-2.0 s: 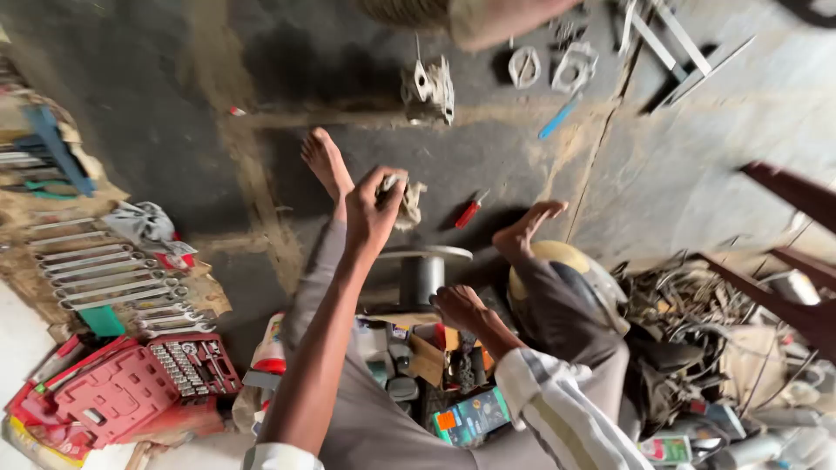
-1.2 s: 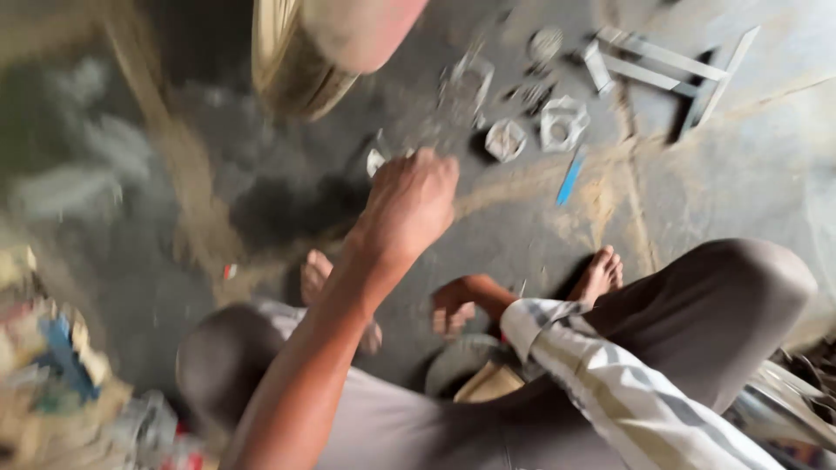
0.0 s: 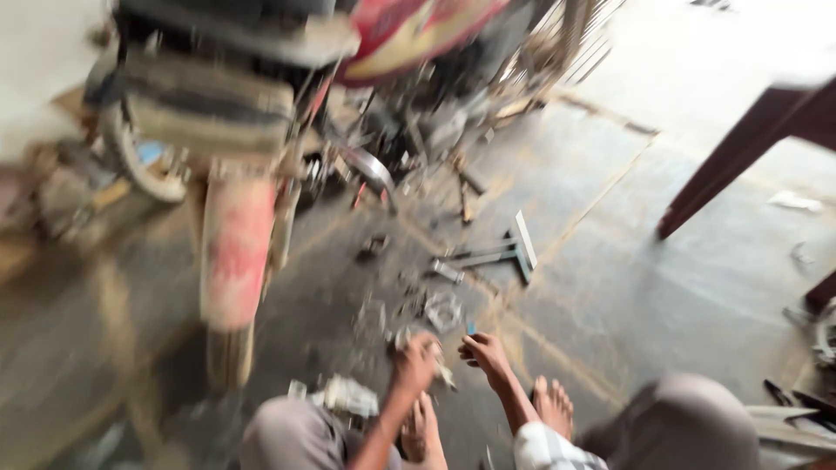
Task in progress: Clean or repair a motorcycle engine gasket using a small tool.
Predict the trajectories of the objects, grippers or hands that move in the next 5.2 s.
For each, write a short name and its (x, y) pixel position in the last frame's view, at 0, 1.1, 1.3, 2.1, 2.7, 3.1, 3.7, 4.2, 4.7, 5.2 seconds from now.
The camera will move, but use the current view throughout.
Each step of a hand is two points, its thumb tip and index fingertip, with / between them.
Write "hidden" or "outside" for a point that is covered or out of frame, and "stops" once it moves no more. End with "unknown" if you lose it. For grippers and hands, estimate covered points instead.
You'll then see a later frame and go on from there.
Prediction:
dirty grey cloth rag: (441, 371) (428, 346) (460, 350) (479, 350) (489, 381) (461, 352) (423, 312) (393, 282) (387, 283) (375, 310)
left hand: (434, 348)/(434, 343) (447, 345)/(439, 342) (475, 348)/(479, 337) (496, 349)/(497, 331) (515, 376)/(511, 369) outside unknown
right hand: (465, 336)/(462, 340) (614, 151)/(603, 147) (619, 179)/(616, 181) (540, 201)/(534, 197) (524, 238)/(524, 236) (536, 225)/(531, 228) (529, 255)/(533, 252) (461, 330)/(467, 322) (426, 344)/(422, 327) (368, 341)/(358, 324)

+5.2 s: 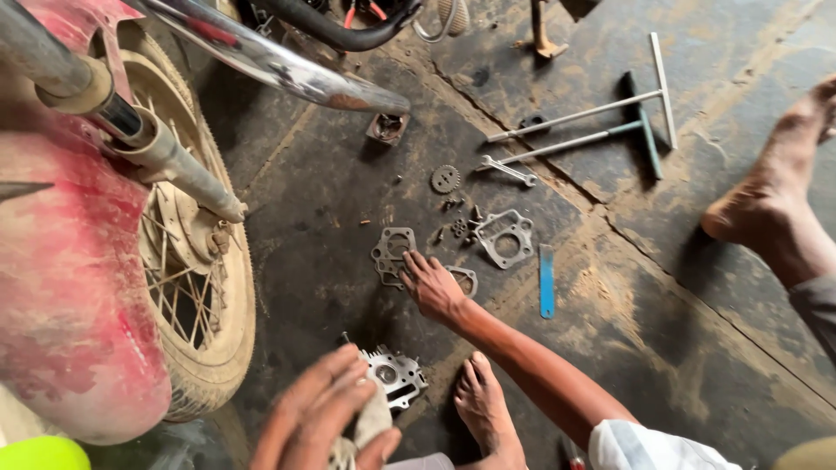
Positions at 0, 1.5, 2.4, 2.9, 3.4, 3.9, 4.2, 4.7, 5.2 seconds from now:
dirty grey cloth rag: (366, 428) (419, 444) (428, 421) (440, 439) outside (527, 429) (541, 412) (550, 388) (550, 388)
grey metal engine gasket: (395, 256) (449, 297) (472, 304) (486, 293) (454, 359) (547, 316) (607, 288) (518, 352) (520, 377)
blue hacksaw blade scraper: (546, 281) (543, 285) (551, 282) (583, 292) (550, 416) (701, 406) (727, 379) (600, 400) (632, 401)
left hand: (392, 426)/(365, 380) (425, 347)/(435, 343) (458, 344)/(464, 339) (471, 381)/(480, 367) outside/(466, 423) (557, 418)/(539, 376) (550, 385)/(537, 366) (470, 370)/(530, 322) (489, 400)/(543, 351)
right hand: (417, 292)/(403, 268) (522, 286)/(539, 267) (558, 304)/(566, 292) (583, 295)/(567, 262) (542, 403)/(532, 380) (685, 395)/(664, 377) (716, 365)/(696, 358) (604, 387)/(585, 378) (622, 415)/(605, 381)

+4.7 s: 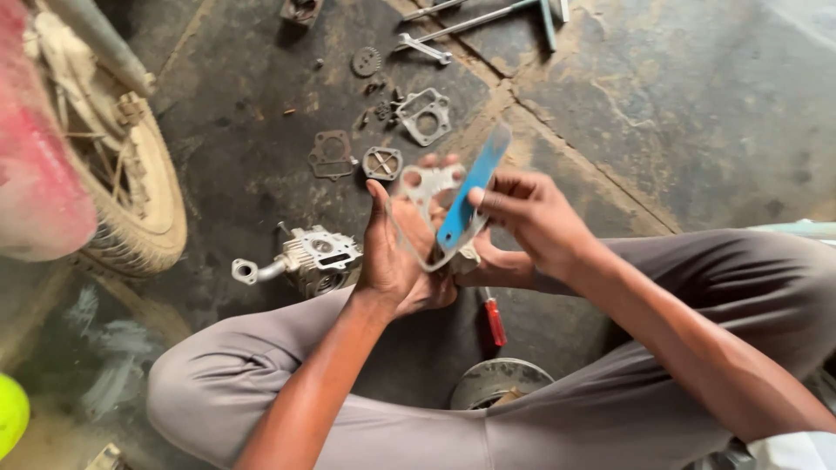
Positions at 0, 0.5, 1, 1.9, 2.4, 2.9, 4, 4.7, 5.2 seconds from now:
grey metal engine gasket: (431, 211) (419, 219) (429, 220) (429, 208) (433, 183) (404, 227) (431, 218) (455, 206) (446, 213)
blue hacksaw blade scraper: (474, 187) (498, 178) (487, 210) (470, 216) (471, 201) (484, 242) (494, 265) (516, 230) (490, 250)
left hand: (373, 184)/(428, 163) (382, 185)/(429, 159) (423, 202)/(437, 165) (427, 202)/(438, 161) (428, 196)/(436, 146) (349, 233)/(383, 102) (412, 270)/(397, 148) (422, 247)/(413, 136) (422, 236)/(429, 125)
right hand: (482, 189)/(471, 190) (495, 204)/(484, 185) (476, 220)/(463, 172) (467, 230)/(450, 186) (470, 225)/(450, 175) (466, 252)/(448, 175) (482, 285)/(471, 201) (503, 278)/(482, 179) (495, 278)/(481, 179)

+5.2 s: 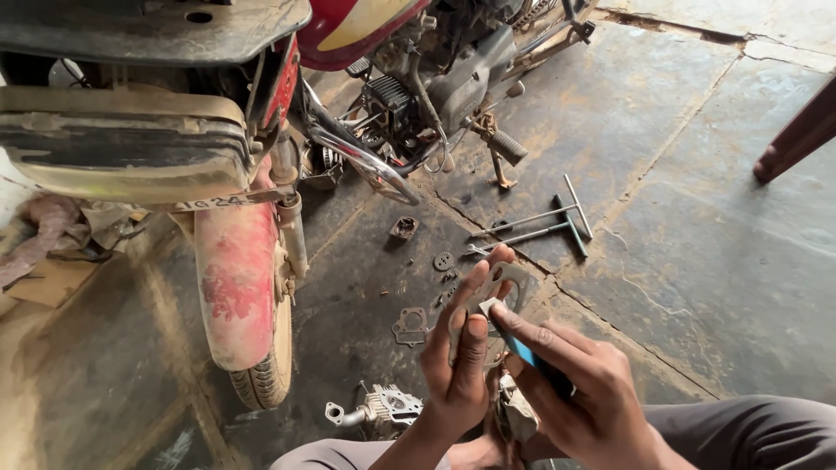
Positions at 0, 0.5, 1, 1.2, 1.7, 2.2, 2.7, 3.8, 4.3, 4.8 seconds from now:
grey metal engine gasket: (489, 311) (486, 311) (495, 308) (501, 306) (515, 289) (517, 287) (511, 285) (514, 293) stops
blue hacksaw blade scraper: (515, 342) (537, 336) (571, 302) (537, 324) (545, 328) (545, 326) (544, 319) stops
left hand: (475, 322)/(483, 268) (442, 288)/(482, 249) (486, 307)/(495, 250) (496, 310)/(497, 254) (505, 302)/(504, 258) (505, 302)/(504, 259) (499, 296)/(498, 257) (506, 306)/(502, 267) stops
right hand: (519, 364)/(509, 299) (522, 355)/(513, 293) (552, 319)/(558, 270) (532, 345)/(531, 287) (536, 344)/(534, 282) (538, 338)/(542, 278) (535, 331)/(538, 273) stops

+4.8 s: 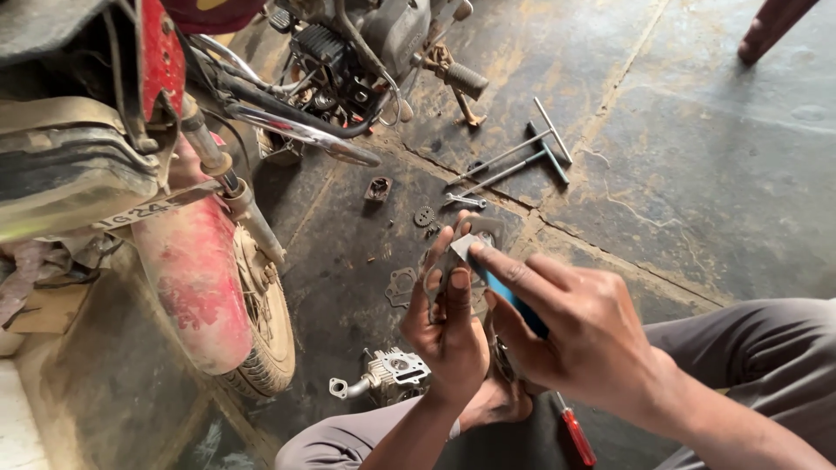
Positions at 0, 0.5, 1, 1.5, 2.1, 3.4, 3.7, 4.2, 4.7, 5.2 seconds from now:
grey metal engine gasket: (464, 261) (460, 260) (462, 259) (462, 252) (461, 253) (463, 251) (462, 253) (463, 254) (463, 253) (483, 267)
blue hacksaw blade scraper: (498, 283) (494, 287) (492, 288) (497, 281) (493, 281) (493, 283) (495, 286) (496, 287) (500, 284) (520, 247)
left hand: (459, 276)/(447, 235) (456, 277)/(446, 237) (450, 273)/(447, 244) (451, 270)/(446, 245) (451, 267)/(447, 242) (456, 273)/(452, 252) (456, 275)/(454, 256) (456, 276)/(455, 261) (458, 273)/(457, 255) (484, 283)/(485, 274)
right hand: (497, 301)/(476, 242) (496, 307)/(475, 243) (491, 307)/(473, 242) (492, 299)/(477, 234) (490, 300)/(474, 236) (492, 305)/(474, 240) (493, 307)/(475, 240) (492, 307)/(474, 241) (497, 307)/(478, 238) (506, 272)/(503, 208)

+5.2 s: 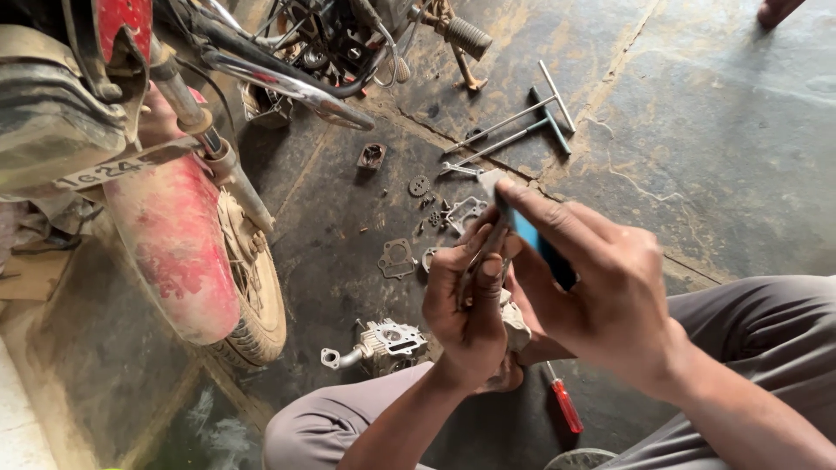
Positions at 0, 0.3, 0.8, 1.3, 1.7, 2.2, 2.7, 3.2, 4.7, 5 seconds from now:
grey metal engine gasket: (483, 248) (465, 229) (462, 236) (462, 230) (455, 228) (455, 238) (474, 223) (474, 218) (460, 221) (458, 224)
blue hacksaw blade scraper: (524, 227) (527, 221) (505, 247) (497, 257) (508, 234) (504, 238) (488, 267) (498, 251) (487, 228) (489, 232)
left hand: (485, 265)/(486, 256) (456, 246)/(453, 221) (456, 245)/(457, 234) (458, 246)/(453, 222) (453, 243)/(449, 229) (467, 249)/(463, 229) (461, 231)/(454, 189) (464, 229)/(462, 193) (459, 233)/(456, 192) (460, 234)/(463, 196)
right hand: (508, 254)/(507, 185) (516, 248)/(512, 178) (499, 271)/(482, 201) (495, 274)/(477, 202) (497, 262)/(483, 193) (497, 261)/(484, 192) (486, 271)/(467, 212) (495, 267)/(478, 202) (508, 256)/(476, 209) (504, 262)/(477, 215)

